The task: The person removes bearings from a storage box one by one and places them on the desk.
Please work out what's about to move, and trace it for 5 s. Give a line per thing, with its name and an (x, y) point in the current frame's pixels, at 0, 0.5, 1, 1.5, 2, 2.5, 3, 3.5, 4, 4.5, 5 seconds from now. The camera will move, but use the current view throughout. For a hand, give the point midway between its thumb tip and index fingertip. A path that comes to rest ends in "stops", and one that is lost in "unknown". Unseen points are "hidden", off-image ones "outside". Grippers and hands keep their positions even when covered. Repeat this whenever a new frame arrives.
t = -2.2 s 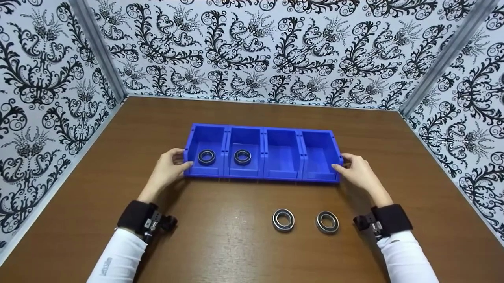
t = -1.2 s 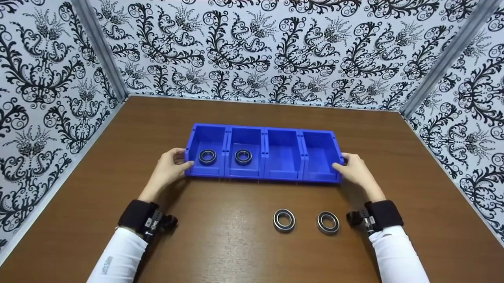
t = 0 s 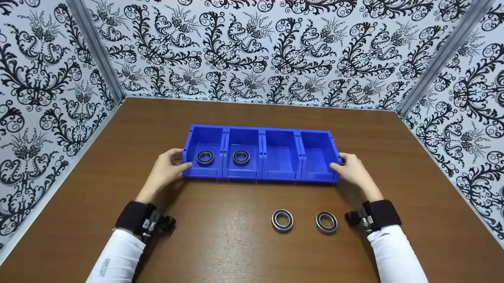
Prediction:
left hand: (189, 159) (190, 160) (189, 160) (186, 161) (183, 161) (187, 158) (192, 151) (204, 149) (217, 148) (226, 148) (234, 150)

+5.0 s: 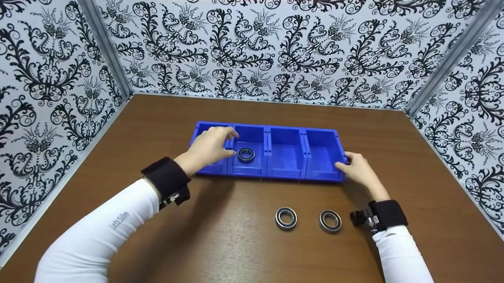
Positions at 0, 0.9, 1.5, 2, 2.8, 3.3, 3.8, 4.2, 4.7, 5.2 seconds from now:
left hand: (239, 148) (251, 149) (254, 150) (256, 150) (256, 151) (257, 154) stops

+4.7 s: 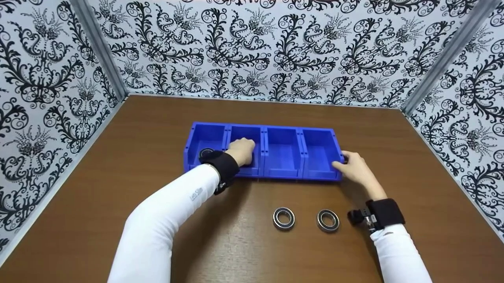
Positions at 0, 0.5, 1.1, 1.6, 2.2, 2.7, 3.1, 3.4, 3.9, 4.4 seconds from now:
metal ball bearing: (250, 160) (250, 159) (251, 159) (251, 156) (252, 149) (253, 144) (253, 143) (253, 141) stops
left hand: (250, 156) (250, 154) (250, 156) (250, 156) (251, 156) (252, 151) (252, 149) (252, 148) (252, 145) (254, 143)

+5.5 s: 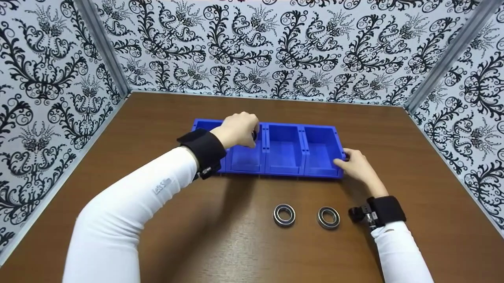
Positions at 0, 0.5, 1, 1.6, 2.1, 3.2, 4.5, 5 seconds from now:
metal ball bearing: (254, 135) (252, 138) (249, 141) (248, 146) (248, 153) (248, 172) (250, 193) (251, 200)
left hand: (256, 141) (255, 144) (252, 147) (250, 154) (251, 163) (251, 182) (253, 200) (253, 208)

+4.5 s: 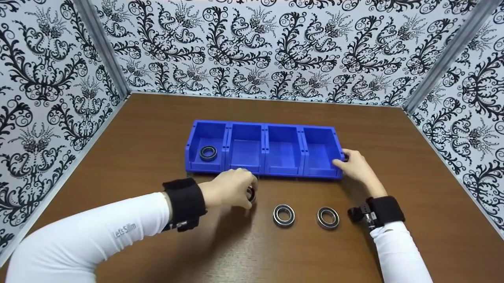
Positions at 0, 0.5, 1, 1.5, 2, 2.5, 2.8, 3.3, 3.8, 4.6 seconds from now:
metal ball bearing: (250, 193) (250, 201) (249, 208) (249, 210) (249, 212) stops
left hand: (253, 201) (253, 209) (251, 215) (252, 218) (251, 219) (251, 220) (252, 220) (252, 220) (252, 219) (254, 213)

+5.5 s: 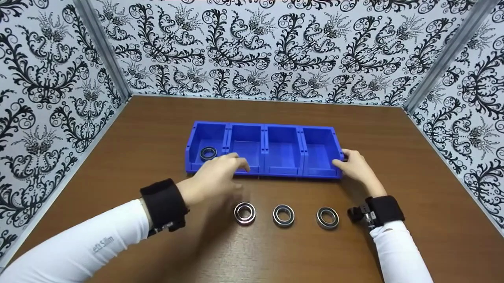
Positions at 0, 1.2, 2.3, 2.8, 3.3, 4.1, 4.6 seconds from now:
left hand: (246, 181) (227, 147) (217, 148) (216, 152) (214, 156) stops

